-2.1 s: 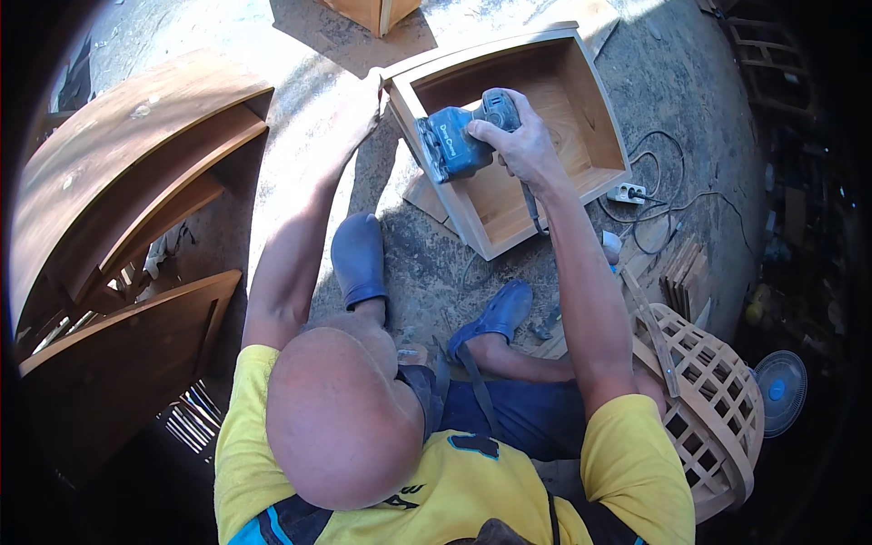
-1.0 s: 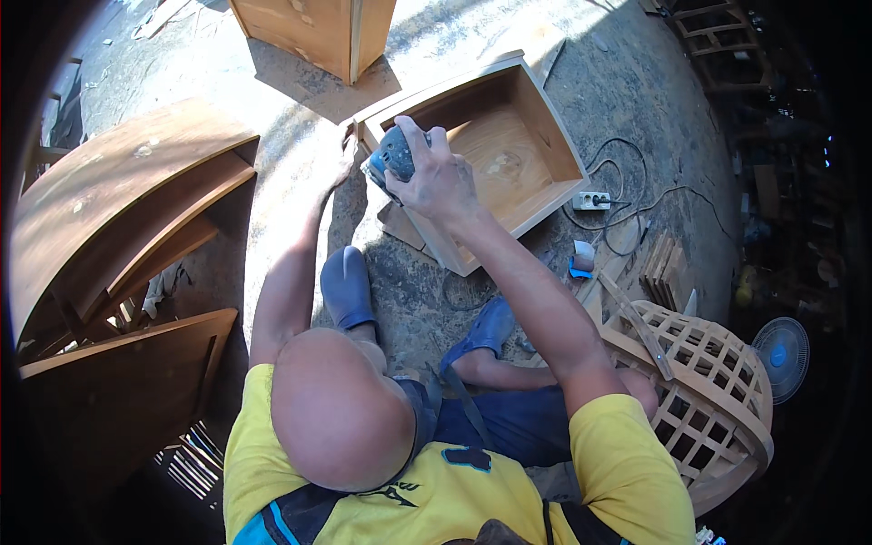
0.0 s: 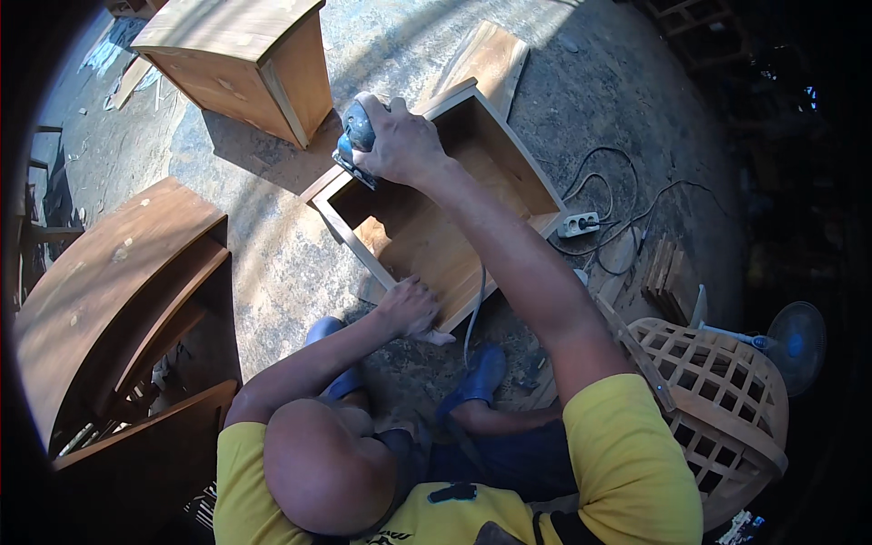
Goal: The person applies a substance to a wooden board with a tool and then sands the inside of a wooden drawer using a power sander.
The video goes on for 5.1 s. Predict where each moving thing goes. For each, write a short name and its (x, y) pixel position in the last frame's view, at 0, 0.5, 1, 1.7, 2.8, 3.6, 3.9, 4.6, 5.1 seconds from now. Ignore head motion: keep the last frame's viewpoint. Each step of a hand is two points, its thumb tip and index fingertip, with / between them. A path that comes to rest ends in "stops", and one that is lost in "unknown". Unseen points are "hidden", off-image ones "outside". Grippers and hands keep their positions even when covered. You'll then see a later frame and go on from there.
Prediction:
blue power sander: (358, 140) (439, 82) (307, 169) (372, 127) (377, 114) (402, 143) (322, 188) (472, 82) (283, 182)
right hand: (357, 157)/(368, 99) (435, 78)/(461, 43) (305, 187)/(310, 126) (361, 135)/(386, 83) (369, 121)/(387, 71) (401, 144)/(417, 91) (326, 208)/(337, 149) (464, 80)/(489, 46) (290, 202)/(288, 141)

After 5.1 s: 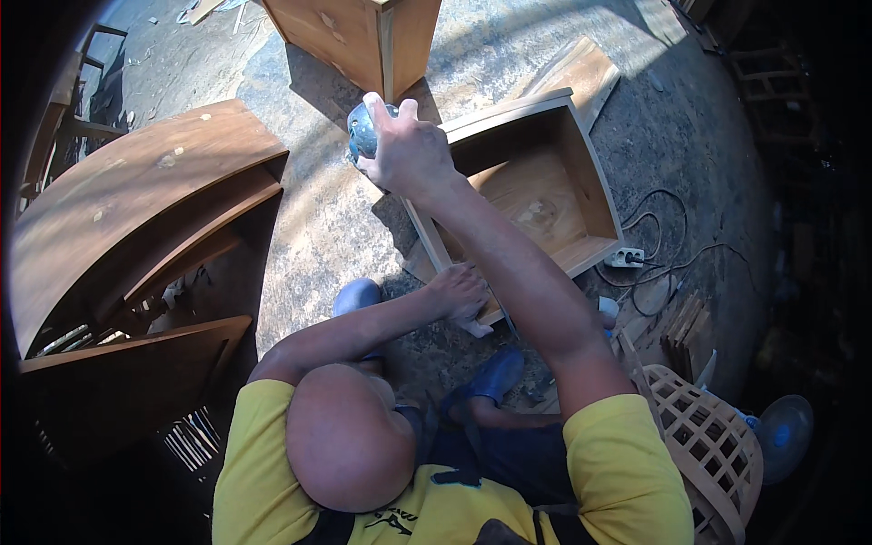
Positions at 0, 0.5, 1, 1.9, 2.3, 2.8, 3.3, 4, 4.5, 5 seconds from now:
blue power sander: (364, 134) (538, 88) (367, 149) (401, 151) (566, 97) (587, 144) (566, 112) (623, 208) (555, 283) (517, 326)
small piece of sandpaper: (476, 327) (478, 329) (474, 328) (471, 328) (474, 329) (467, 330) (467, 327) (468, 323) (467, 299) (441, 246)
left hand: (486, 334)/(470, 299) (486, 337)/(467, 302) (484, 336)/(467, 301) (482, 334)/(466, 298) (481, 338)/(466, 301) (477, 336)/(460, 300) (477, 335)/(462, 299) (478, 332)/(462, 294) (478, 293)/(460, 289) (452, 237)/(439, 235)
right hand: (365, 155)/(380, 95) (517, 77)/(537, 52) (357, 149)/(362, 106) (402, 176)/(408, 114) (553, 96)/(580, 63) (585, 150)/(607, 115) (565, 131)/(576, 91) (625, 215)/(644, 177) (557, 296)/(582, 253) (508, 342)/(535, 304)

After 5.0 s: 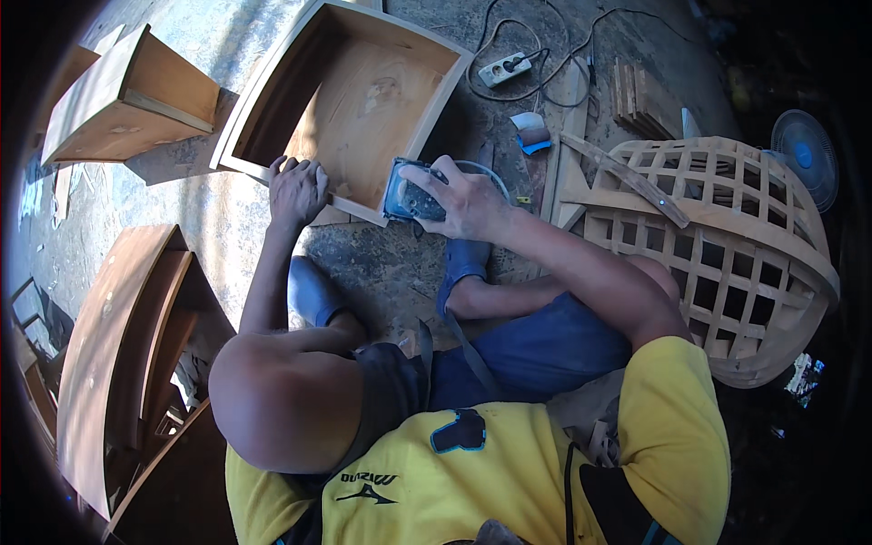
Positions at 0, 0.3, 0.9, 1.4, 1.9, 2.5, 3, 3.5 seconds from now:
blue power sander: (416, 191) (456, 83) (435, 177) (471, 100) (429, 192) (435, 215) (434, 229) (450, 217)
wooden drawer: (347, 109) (338, 104) (348, 102) (343, 107) (345, 107) (357, 105) (357, 100) (347, 82)
small piece of sandpaper: (320, 181) (321, 175) (319, 180) (328, 177) (324, 161) (266, 101) hidden hidden
left hand: (321, 168)/(314, 175) (319, 166)/(312, 175) (324, 170)/(320, 174) (323, 176)/(321, 179) (328, 172)/(324, 175) (273, 118)/(255, 94) (272, 102)/(262, 92) (309, 6)/outside
right hand: (427, 212)/(409, 159) (446, 97)/(464, 51) (439, 177)/(477, 161) (476, 96)/(512, 94) (430, 204)/(471, 182) (436, 223)/(472, 190) (434, 238)/(470, 198) (452, 224)/(493, 185)

